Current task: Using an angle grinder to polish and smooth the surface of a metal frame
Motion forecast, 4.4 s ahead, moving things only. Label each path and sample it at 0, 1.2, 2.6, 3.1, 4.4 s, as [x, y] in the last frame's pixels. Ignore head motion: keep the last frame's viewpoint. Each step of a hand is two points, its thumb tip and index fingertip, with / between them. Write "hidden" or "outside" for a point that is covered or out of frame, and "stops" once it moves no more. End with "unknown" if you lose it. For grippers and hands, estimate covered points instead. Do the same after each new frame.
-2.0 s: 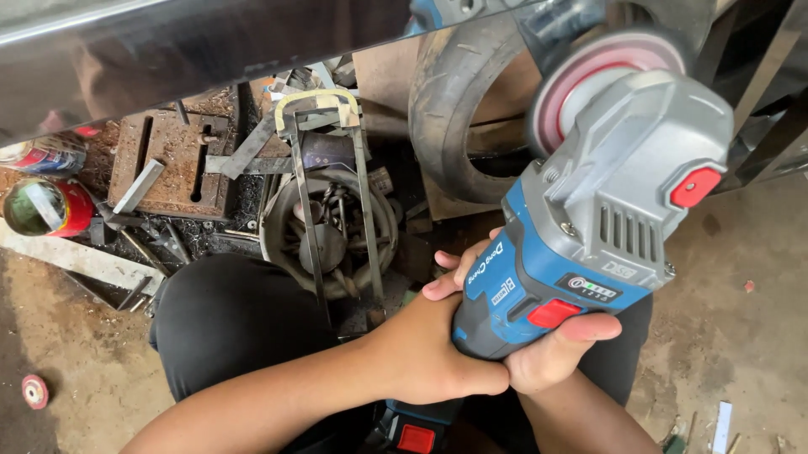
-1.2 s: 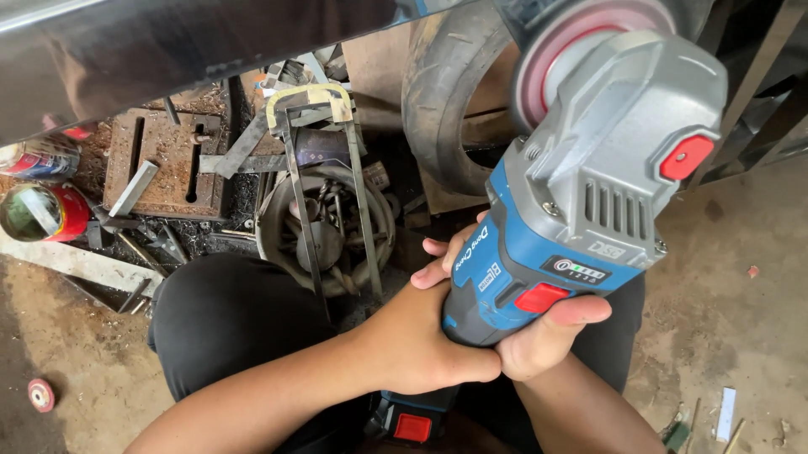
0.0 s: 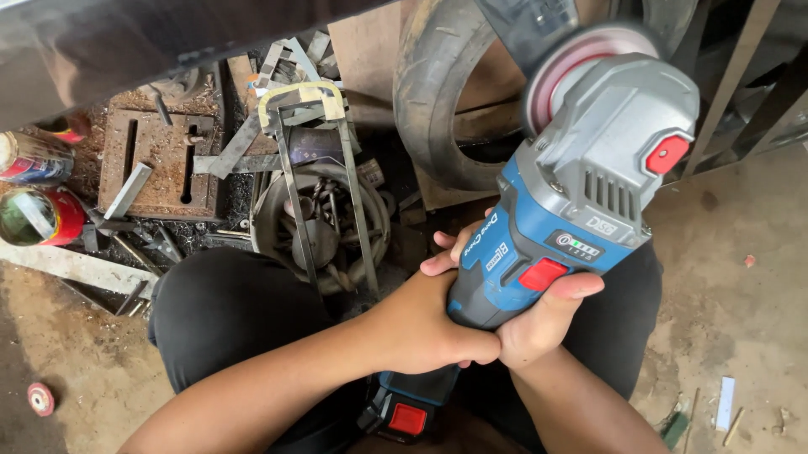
blue and silver cordless angle grinder: [562, 212] [582, 228] [590, 251] [593, 246] [609, 247]
left hand: [485, 348]/[486, 336] [503, 344]/[502, 324] [544, 342]/[517, 327] [513, 344]/[504, 316] [511, 341]/[496, 331]
right hand: [609, 297]/[483, 222] [609, 269]/[543, 201] [636, 284]/[584, 251] [643, 287]/[582, 224] [668, 283]/[580, 231]

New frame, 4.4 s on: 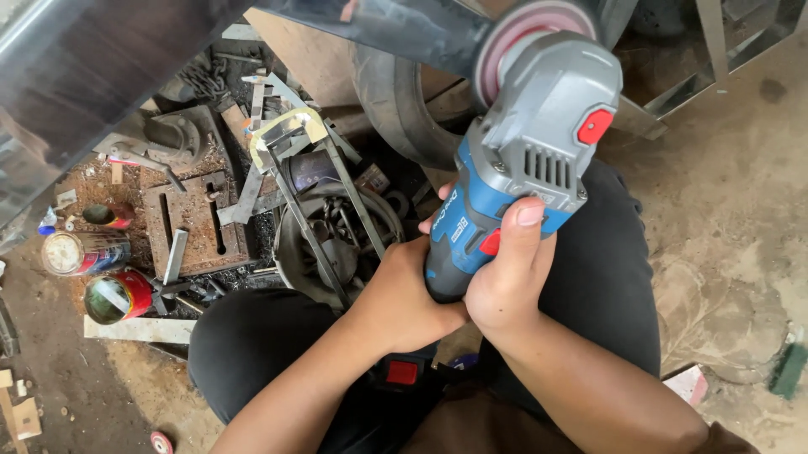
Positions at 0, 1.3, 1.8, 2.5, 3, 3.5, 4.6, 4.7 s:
blue and silver cordless angle grinder: [515, 179] [523, 183] [513, 183] [511, 180] [511, 181] [523, 179] [508, 192] [499, 198]
left hand: [464, 296]/[447, 290] [471, 293]/[454, 289] [472, 291]/[453, 289] [470, 304]/[464, 267] [471, 298]/[462, 272] [471, 290]/[456, 286] stops
right hand: [545, 198]/[470, 172] [544, 205]/[471, 178] [541, 204]/[466, 180] [538, 205]/[465, 179] [538, 202]/[465, 177] [549, 201]/[473, 178] [523, 216]/[465, 188] [513, 217]/[463, 185]

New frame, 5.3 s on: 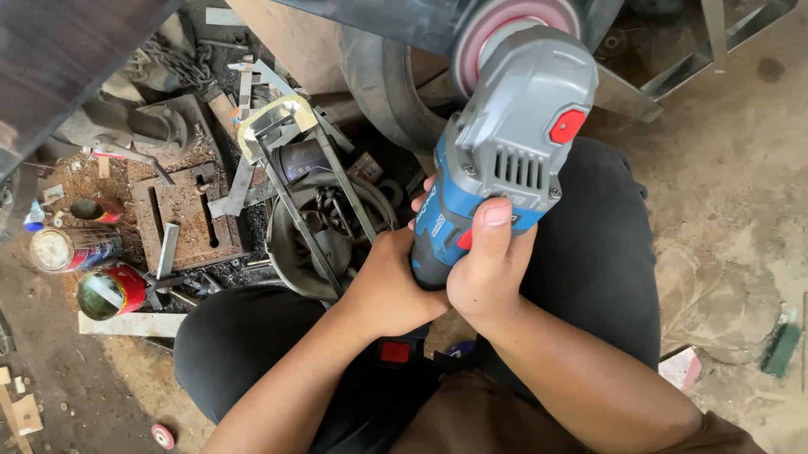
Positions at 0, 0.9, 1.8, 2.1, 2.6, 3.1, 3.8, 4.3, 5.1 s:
blue and silver cordless angle grinder: [492, 179] [483, 178] [483, 180] [479, 183] [473, 187] [482, 180] [478, 180] [474, 185] [468, 184]
left hand: [464, 278]/[438, 281] [466, 279]/[442, 276] [461, 279]/[439, 278] [457, 278]/[431, 278] [458, 280]/[427, 282] [461, 281]/[432, 284] [455, 283]/[428, 281] [459, 285]/[426, 282] [452, 292]/[440, 260]
right hand: [501, 206]/[451, 175] [493, 202]/[447, 169] [496, 203]/[442, 175] [487, 207]/[438, 178] [475, 212]/[440, 176] [482, 208]/[448, 172] [476, 207]/[443, 173] [476, 212]/[445, 175] [458, 210]/[441, 180]

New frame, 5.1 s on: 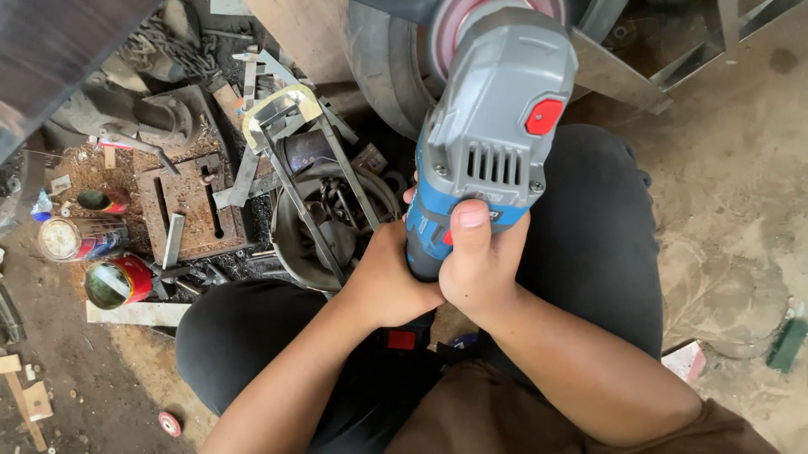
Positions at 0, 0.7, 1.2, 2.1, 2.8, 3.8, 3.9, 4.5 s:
blue and silver cordless angle grinder: [472, 174] [473, 174] [483, 167] [457, 176] [453, 176] [484, 163] [472, 162] [471, 154]
left hand: [455, 285]/[443, 253] [466, 272]/[435, 271] [458, 271]/[429, 271] [455, 273]/[424, 272] [440, 279]/[419, 266] [455, 266]/[426, 268] [453, 273]/[432, 258] [444, 265]/[420, 266]
right hand: [462, 200]/[445, 169] [478, 200]/[443, 161] [479, 198]/[445, 160] [455, 204]/[434, 159] [451, 207]/[432, 161] [487, 195]/[451, 156] [472, 194]/[447, 157] [470, 190]/[430, 158]

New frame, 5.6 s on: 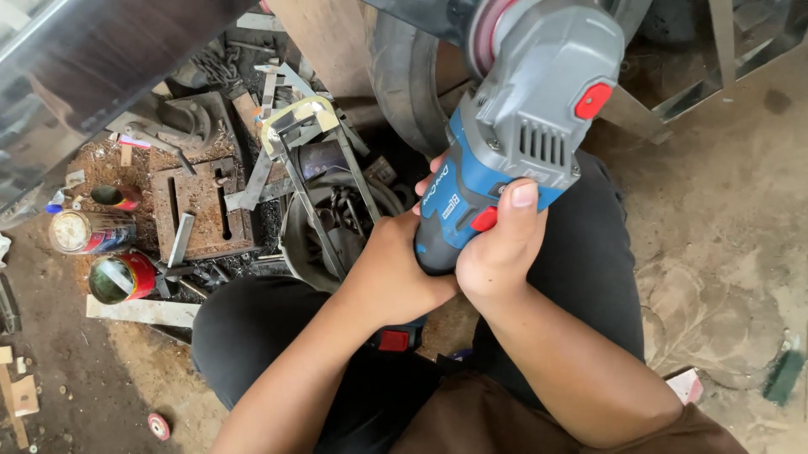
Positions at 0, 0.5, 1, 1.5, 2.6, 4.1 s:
blue and silver cordless angle grinder: [508, 156] [506, 145] [519, 152] [519, 153] [564, 164] [515, 170]
left hand: [455, 263]/[434, 264] [462, 282]/[455, 247] [461, 282]/[455, 246] [461, 282]/[451, 250] [497, 295]/[487, 232] [456, 281]/[446, 225]
right hand: [531, 185]/[454, 157] [531, 183]/[469, 133] [545, 184]/[477, 139] [549, 184]/[479, 142] [564, 200]/[592, 161] [467, 174]/[598, 134]

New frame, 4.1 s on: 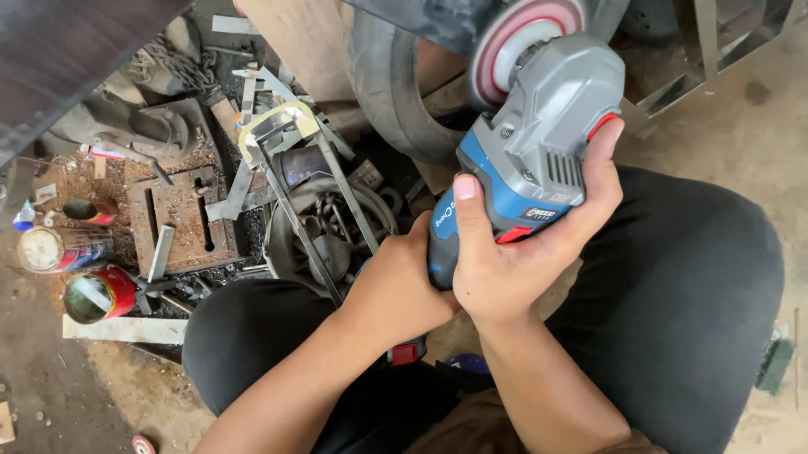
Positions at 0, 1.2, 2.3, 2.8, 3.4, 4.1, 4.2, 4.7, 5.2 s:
blue and silver cordless angle grinder: [515, 177] [480, 167] [450, 186] [476, 184] [510, 174] [513, 168] [493, 176] [535, 195] [522, 179]
left hand: [457, 293]/[445, 235] [454, 290]/[439, 225] [446, 292]/[425, 245] [449, 295]/[429, 241] [451, 297]/[436, 229] [457, 297]/[438, 223] [454, 298]/[435, 229] stops
right hand: [466, 184]/[605, 139] [424, 183]/[588, 107] [400, 206]/[563, 124] [424, 200]/[587, 130] [457, 181]/[613, 133] [452, 179]/[623, 121] [433, 190]/[607, 121] [488, 200]/[652, 168] [479, 190]/[619, 156]

